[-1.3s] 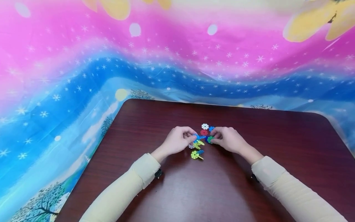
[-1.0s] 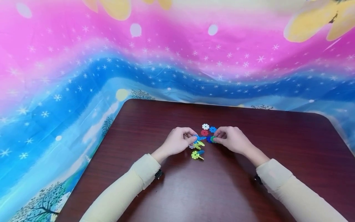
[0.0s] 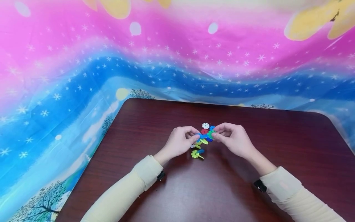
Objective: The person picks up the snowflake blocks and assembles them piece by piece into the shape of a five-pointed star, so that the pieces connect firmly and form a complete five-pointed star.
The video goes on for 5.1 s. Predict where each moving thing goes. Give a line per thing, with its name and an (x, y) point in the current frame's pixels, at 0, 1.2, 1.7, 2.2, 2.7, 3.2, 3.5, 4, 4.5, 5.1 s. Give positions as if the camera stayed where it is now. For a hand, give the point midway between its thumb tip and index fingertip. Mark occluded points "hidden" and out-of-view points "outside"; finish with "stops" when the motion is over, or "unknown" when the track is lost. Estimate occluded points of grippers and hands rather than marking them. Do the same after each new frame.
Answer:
blue snowflake unit with blue and yellow arms: (202, 137) (178, 135) (180, 135) (188, 137) (193, 139) (193, 140) (193, 140) (190, 145) (191, 146) (192, 146)
green snowflake disc: (210, 134) (185, 130) (189, 130) (198, 132) (203, 134) (203, 135) (203, 134) (200, 138) stops
white snowflake unit with two yellow arms: (194, 146) (192, 144) (197, 137) (212, 124) (212, 121) (212, 123) (212, 123) (207, 126) (205, 128) (202, 126)
left hand: (202, 137) (178, 132) (181, 133) (190, 134) (195, 137) (195, 138) (195, 137) (200, 136) stops
right hand: (215, 135) (195, 144) (200, 137) (211, 122) (214, 119) (214, 120) (214, 119) (209, 123) (208, 127) (209, 123)

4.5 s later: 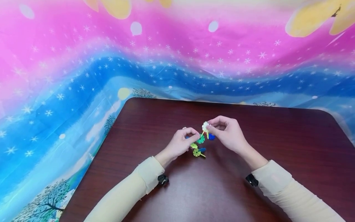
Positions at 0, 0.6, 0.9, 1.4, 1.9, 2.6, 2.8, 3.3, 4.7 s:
green snowflake disc: (201, 139) (201, 137) (200, 136) (198, 134) (198, 133) (198, 137) (197, 137) (195, 136) (191, 139)
white snowflake unit with two yellow arms: (206, 126) (204, 124) (201, 123) (199, 121) (197, 120) (195, 123) (195, 123) (191, 122) (182, 127)
dark blue snowflake disc: (212, 137) (212, 137) (211, 136) (210, 138) (209, 131) (206, 132) (205, 132) (203, 131) (195, 129)
yellow snowflake unit with yellow and blue arms: (197, 152) (197, 152) (197, 152) (197, 152) (197, 152) (197, 152) (197, 152) (197, 152) (206, 147)
left hand: (203, 137) (202, 135) (200, 134) (199, 132) (198, 131) (202, 127) (202, 127) (199, 126) (193, 129)
right hand: (209, 126) (210, 121) (213, 138) (213, 138) (212, 131) (209, 132) (209, 132) (208, 131) (208, 148)

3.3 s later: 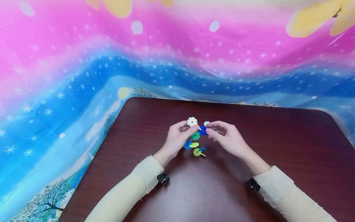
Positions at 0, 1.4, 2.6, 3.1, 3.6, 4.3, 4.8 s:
blue snowflake unit with blue and yellow arms: (189, 145) (190, 149) (196, 154) stops
white snowflake unit with two yellow arms: (192, 122) (183, 127) (185, 132) stops
dark blue snowflake disc: (204, 131) (195, 129) (199, 133) (199, 133) (199, 131) stops
yellow snowflake unit with yellow and blue arms: (197, 152) (207, 147) (210, 122) (210, 123) (208, 123) (205, 121) (205, 121)
left hand: (199, 125) (193, 129) (199, 133) (200, 133) (200, 132) (197, 132) (197, 131)
right hand: (208, 131) (208, 147) (214, 120) (213, 122) (215, 117) (217, 127) (218, 131)

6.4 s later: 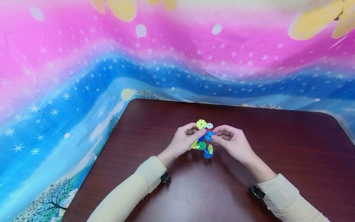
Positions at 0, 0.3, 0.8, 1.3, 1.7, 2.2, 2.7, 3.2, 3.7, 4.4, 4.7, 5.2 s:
blue snowflake unit with blue and yellow arms: (209, 154) (208, 154) (209, 154) (209, 155) (210, 151) (216, 153) (211, 156) (208, 157) (196, 153) (179, 147) (181, 148) (195, 152)
green snowflake disc: (202, 146) (201, 146) (201, 147) (202, 147) (203, 145) (208, 148) (202, 148) (200, 149) (187, 144) (170, 140) (172, 140) (184, 144)
white snowflake unit with two yellow arms: (194, 146) (194, 146) (193, 147) (193, 148) (195, 146) (197, 149) (191, 148) (191, 149) (176, 146) (160, 143) (160, 143) (174, 147)
dark blue snowflake disc: (201, 139) (200, 140) (199, 140) (199, 141) (201, 139) (204, 142) (199, 140) (198, 143) (184, 137) (167, 134) (173, 136) (181, 139)
yellow snowflake unit with yellow and blue arms: (201, 125) (201, 125) (199, 126) (199, 127) (200, 125) (202, 128) (198, 126) (197, 127) (181, 123) (164, 121) (165, 121) (176, 125)
light blue snowflake disc: (210, 136) (209, 137) (207, 138) (207, 138) (209, 136) (211, 137) (207, 135) (204, 136) (192, 131) (174, 127) (175, 127) (187, 130)
yellow snowflake unit with white and orange arms: hidden hidden hidden hidden hidden hidden hidden hidden hidden (183, 135) (186, 132) (202, 122)
left hand: (206, 131) (207, 132) (205, 132) (206, 132) (207, 130) (209, 132) (205, 129) (205, 128) (188, 122) (169, 119) (171, 120) (184, 126)
right hand: (214, 136) (213, 137) (210, 136) (210, 136) (211, 135) (213, 136) (208, 133) (206, 136) (202, 127) (187, 137) (189, 133) (204, 119)

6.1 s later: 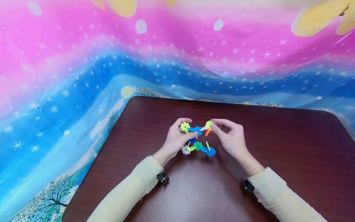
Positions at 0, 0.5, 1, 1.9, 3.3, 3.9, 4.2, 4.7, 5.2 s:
blue snowflake unit with blue and yellow arms: (211, 151) (211, 148) (212, 144) (212, 144) (215, 140) (215, 140) (215, 141) (202, 127) (176, 115)
green snowflake disc: (198, 146) (197, 145) (200, 143) (200, 145) (207, 144) (209, 143) (210, 144) (194, 134) (170, 124)
white snowflake unit with two yellow arms: (186, 150) (186, 150) (189, 150) (192, 155) (203, 158) (206, 156) (207, 157) (193, 147) (172, 135)
dark blue snowflake disc: (193, 141) (190, 140) (192, 140) (191, 142) (198, 146) (201, 146) (202, 147) (186, 138) (163, 128)
yellow snowflake unit with yellow and blue arms: (185, 127) (182, 128) (183, 130) (181, 132) (188, 144) (191, 146) (192, 147) (176, 140) (152, 132)
light blue snowflake disc: (197, 131) (195, 129) (196, 130) (193, 130) (197, 136) (198, 137) (198, 137) (182, 130) (157, 121)
yellow snowflake unit with white and orange arms: (209, 125) (206, 122) (205, 120) (199, 119) (197, 121) (197, 123) (195, 123) (178, 116) (150, 109)
red snowflake disc: (208, 130) (208, 130) (208, 130) (211, 127) (206, 131) (207, 132) (206, 131) (190, 123) (162, 114)
left hand: (197, 127) (195, 130) (196, 130) (195, 126) (202, 124) (204, 127) (203, 127) (186, 119) (157, 111)
right hand: (213, 123) (217, 118) (213, 132) (214, 129) (209, 129) (210, 130) (208, 129) (207, 124) (195, 134)

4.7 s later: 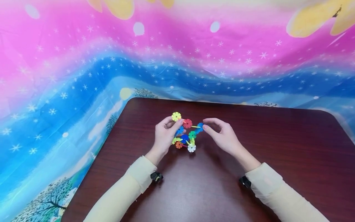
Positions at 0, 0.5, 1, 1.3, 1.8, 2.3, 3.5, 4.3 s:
blue snowflake unit with blue and yellow arms: (200, 128) (174, 116) (172, 118) (177, 121) (196, 127) (208, 132) (207, 135) (205, 133)
green snowflake disc: (192, 135) (168, 124) (166, 127) (170, 129) (188, 135) (201, 140) stops
white snowflake unit with two yellow arms: (191, 148) (170, 136) (168, 138) (172, 142) (187, 148) (201, 153) stops
dark blue snowflake disc: (185, 139) (161, 129) (159, 132) (163, 133) (180, 139) (193, 143) stops
yellow snowflake unit with yellow and blue arms: (175, 141) (151, 133) (149, 134) (152, 136) (168, 141) (181, 146) (181, 149) (179, 149)
light blue snowflake disc: (180, 131) (155, 122) (152, 124) (157, 126) (172, 131) (189, 137) (189, 140) (185, 137)
yellow snowflake unit with white and orange arms: (176, 117) (149, 110) (147, 112) (152, 114) (171, 117) (184, 121) (183, 124) (180, 123)
red snowflake disc: (187, 124) (160, 115) (158, 116) (163, 118) (182, 124) (195, 128) (195, 129) (192, 129)
orange snowflake unit with green and magenta arms: (179, 144) (179, 144) (180, 144) (184, 139) (209, 127) (211, 122) (208, 125) (206, 125)
left hand: (184, 119) (155, 113) (153, 115) (158, 115) (180, 123) (194, 126) (196, 127) (190, 124)
right hand: (205, 124) (193, 135) (183, 145) (187, 140) (208, 127) (214, 120) stops

